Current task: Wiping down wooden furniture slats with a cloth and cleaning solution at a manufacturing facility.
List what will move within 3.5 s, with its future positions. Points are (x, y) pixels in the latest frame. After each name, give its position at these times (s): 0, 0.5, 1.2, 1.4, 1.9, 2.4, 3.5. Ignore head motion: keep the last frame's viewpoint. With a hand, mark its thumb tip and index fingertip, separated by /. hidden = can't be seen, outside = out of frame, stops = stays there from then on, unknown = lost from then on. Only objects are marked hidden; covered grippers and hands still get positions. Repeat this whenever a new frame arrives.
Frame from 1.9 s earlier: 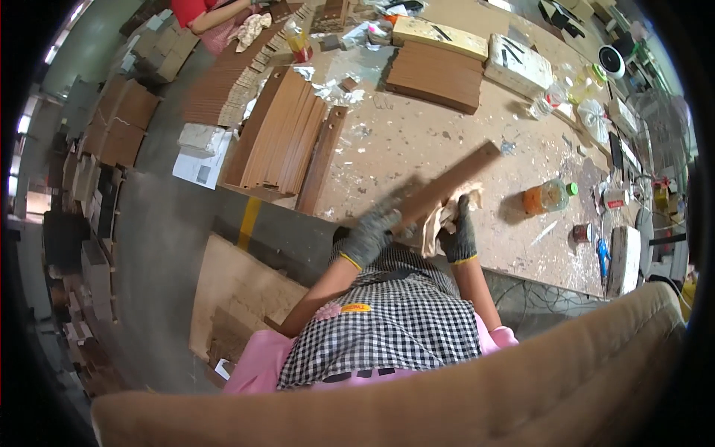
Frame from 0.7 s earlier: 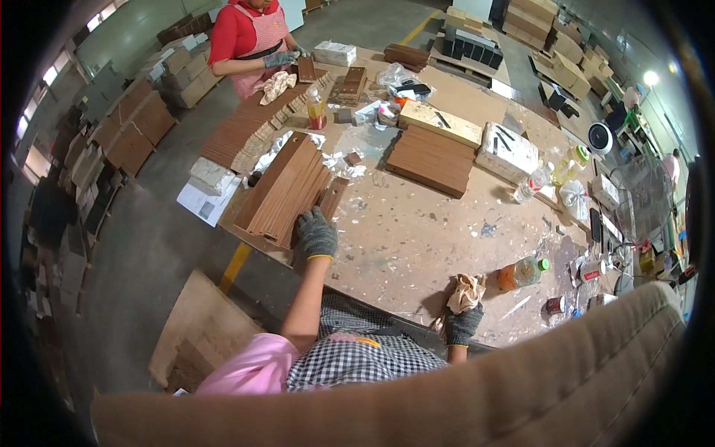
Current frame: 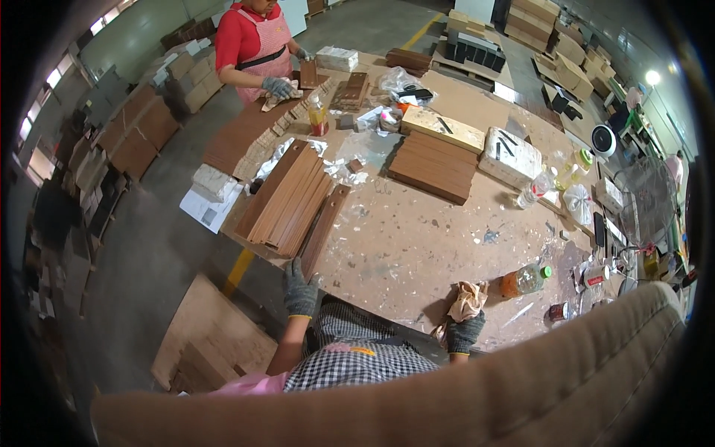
left hand: (316, 276)/(296, 258) (312, 268)/(296, 252) (318, 262)/(301, 246) (316, 263)/(299, 248) (318, 260)/(314, 242) (368, 181)/(364, 162) (384, 184)/(381, 169)

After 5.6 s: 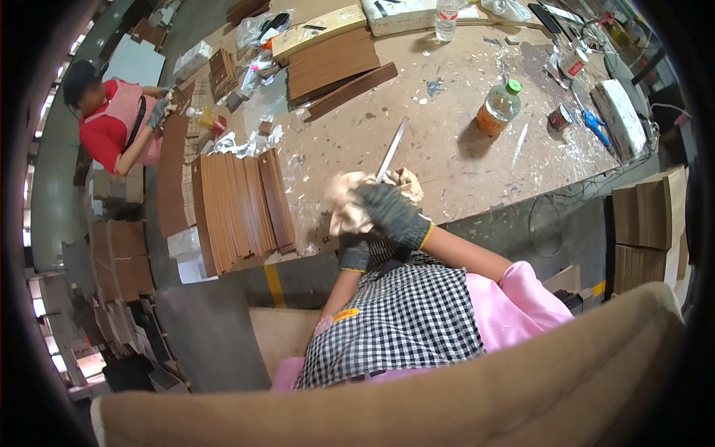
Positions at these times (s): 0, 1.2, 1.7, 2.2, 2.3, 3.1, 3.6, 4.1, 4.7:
stained beige cloth: (357, 197) (409, 150) (420, 173) (373, 172) (386, 144) (437, 148) (430, 135) stops
brown wooden slat: (383, 168) (378, 178) (374, 166) (382, 163) (372, 181) (370, 222) (369, 222) (373, 217) (366, 218)
small brown sanding block: (266, 127) (266, 127) (266, 127) (266, 127) (266, 127) (266, 127) (269, 126) (287, 158) (291, 213)
left hand: (367, 212)/(367, 201) (342, 203)/(355, 191) (358, 208)/(362, 197) (359, 214)/(350, 205) (367, 211)/(355, 204) (368, 231)/(359, 213) (349, 217)/(351, 212) (347, 210)/(355, 204) (346, 207)/(343, 204)
right hand: (373, 214)/(365, 193) (408, 155)/(407, 147) (399, 197)/(388, 178) (369, 193)/(354, 170) (392, 154)/(381, 137) (388, 144)/(406, 129) (278, 131)/(278, 120) (304, 150)/(295, 153) (310, 204)/(302, 208)

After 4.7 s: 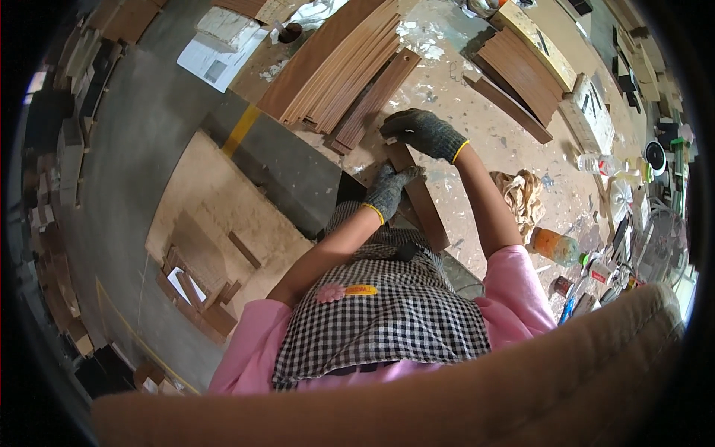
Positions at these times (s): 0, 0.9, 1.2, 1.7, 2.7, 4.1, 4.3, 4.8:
stained beige cloth: (520, 201) (520, 201) (520, 201) (520, 201) (520, 201) (540, 208) (530, 197) (540, 232)
brown wooden slat: (418, 194) (418, 193) (418, 193) (416, 192) (418, 193) (477, 223) (471, 205) (395, 101)
small brown sanding block: (390, 134) (397, 122) (407, 125) (407, 125) (411, 139) (439, 59) stops
left hand: (415, 170)/(411, 161) (418, 168)/(412, 161) (414, 168)/(409, 161) (413, 170)/(410, 163) (415, 176)/(410, 162) (467, 242)/(477, 217) (448, 230)/(455, 190) (396, 135)/(376, 101)
right hand: (398, 136)/(386, 131) (403, 133)/(390, 126) (414, 129)/(405, 118) (412, 131)/(403, 122) (417, 144)/(412, 130) (518, 197)/(519, 190) (511, 190)/(517, 184) (529, 234)/(569, 232)

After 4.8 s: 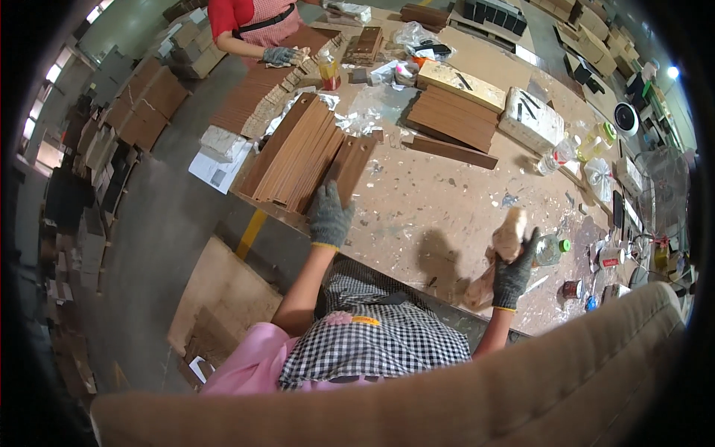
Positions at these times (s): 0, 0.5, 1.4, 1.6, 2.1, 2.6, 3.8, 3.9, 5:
stained beige cloth: (505, 244) (470, 279) (432, 238) (413, 231) (412, 242) (417, 250) (561, 244) (563, 242) (538, 219)
brown wooden slat: (454, 152) (454, 152) (421, 221) (422, 229) (416, 227) (422, 229) stops
green-capped bottle of orange liquid: (543, 250) (543, 250) (543, 250) (543, 250) (543, 250) (543, 250) (538, 256) (538, 255) (525, 225)
left hand: (354, 205)/(333, 183) (358, 186)/(350, 164) (379, 249)/(389, 237) (381, 265)/(381, 248) (368, 232)/(382, 231) (381, 251)/(377, 236) (392, 252)/(386, 237) (392, 251)/(386, 237) (390, 246)/(389, 237)
right hand: (499, 251)/(538, 232) (456, 290)/(479, 267) (423, 255)/(435, 234) (399, 252)/(403, 223) (382, 263)/(394, 228) (394, 260)/(393, 236) (555, 244)/(570, 244) (554, 243)/(568, 244) (541, 224)/(553, 218)

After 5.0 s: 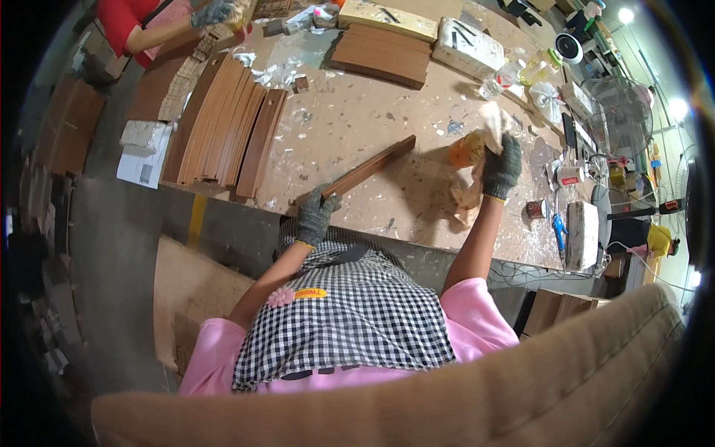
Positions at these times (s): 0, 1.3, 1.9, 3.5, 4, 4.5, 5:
stained beige cloth: (488, 140) (428, 173) (428, 163) (372, 163) (389, 149) (360, 164) (362, 206)
brown wooden slat: (365, 169) (372, 174) (368, 172) (364, 172) (346, 177) (352, 161) (340, 170)
left hand: (335, 196)/(332, 187) (340, 203)/(332, 192) (338, 203)/(330, 190) (338, 206)/(320, 189) (331, 199)/(334, 196) (336, 207)/(331, 191) (330, 240)/(340, 215)
right hand: (492, 145)/(504, 137) (426, 161)/(429, 137) (424, 152)/(427, 137) (365, 171)/(360, 148) (388, 150)/(388, 134) (360, 176)/(352, 152) (340, 242)/(325, 225)

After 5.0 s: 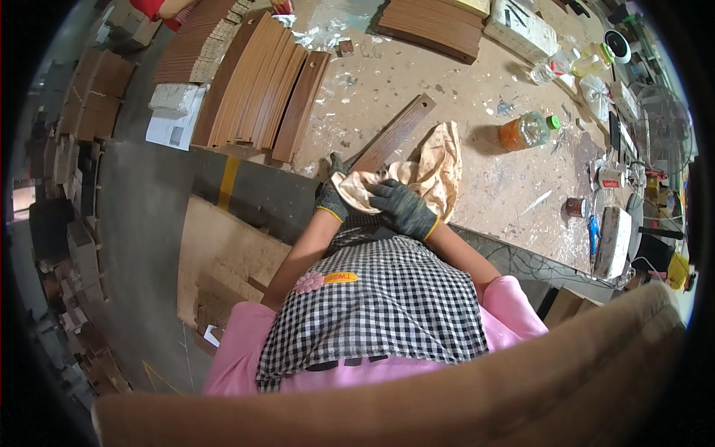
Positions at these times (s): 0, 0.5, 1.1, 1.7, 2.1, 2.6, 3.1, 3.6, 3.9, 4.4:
stained beige cloth: (408, 179) (425, 175) (465, 194) (465, 188) (454, 190) (453, 190) (458, 193) (450, 179) (409, 158) (373, 168)
brown wooden slat: (389, 139) (383, 151) (383, 166) (314, 97) (305, 102) stops
brown wooden slat: hidden hidden hidden hidden hidden (429, 46) (424, 52) (406, 119) (426, 140) (404, 133)
left hand: (371, 210)/(383, 185) (356, 158)/(352, 140) (329, 174)/(335, 146) (311, 136)/(277, 121) (348, 114)/(337, 85) (387, 43)/(380, 26) (383, 42)/(376, 35) (367, 139)/(369, 139) (386, 182)/(387, 169) (345, 144)/(369, 149)
right hand: (380, 213)/(367, 193) (413, 165)/(416, 146) (461, 186)/(465, 165) (460, 200)/(477, 182) (438, 203)/(453, 185) (435, 204)/(449, 189) (436, 203)/(448, 189) (445, 169)/(455, 158) (396, 165)/(411, 134) (377, 192)/(384, 159)

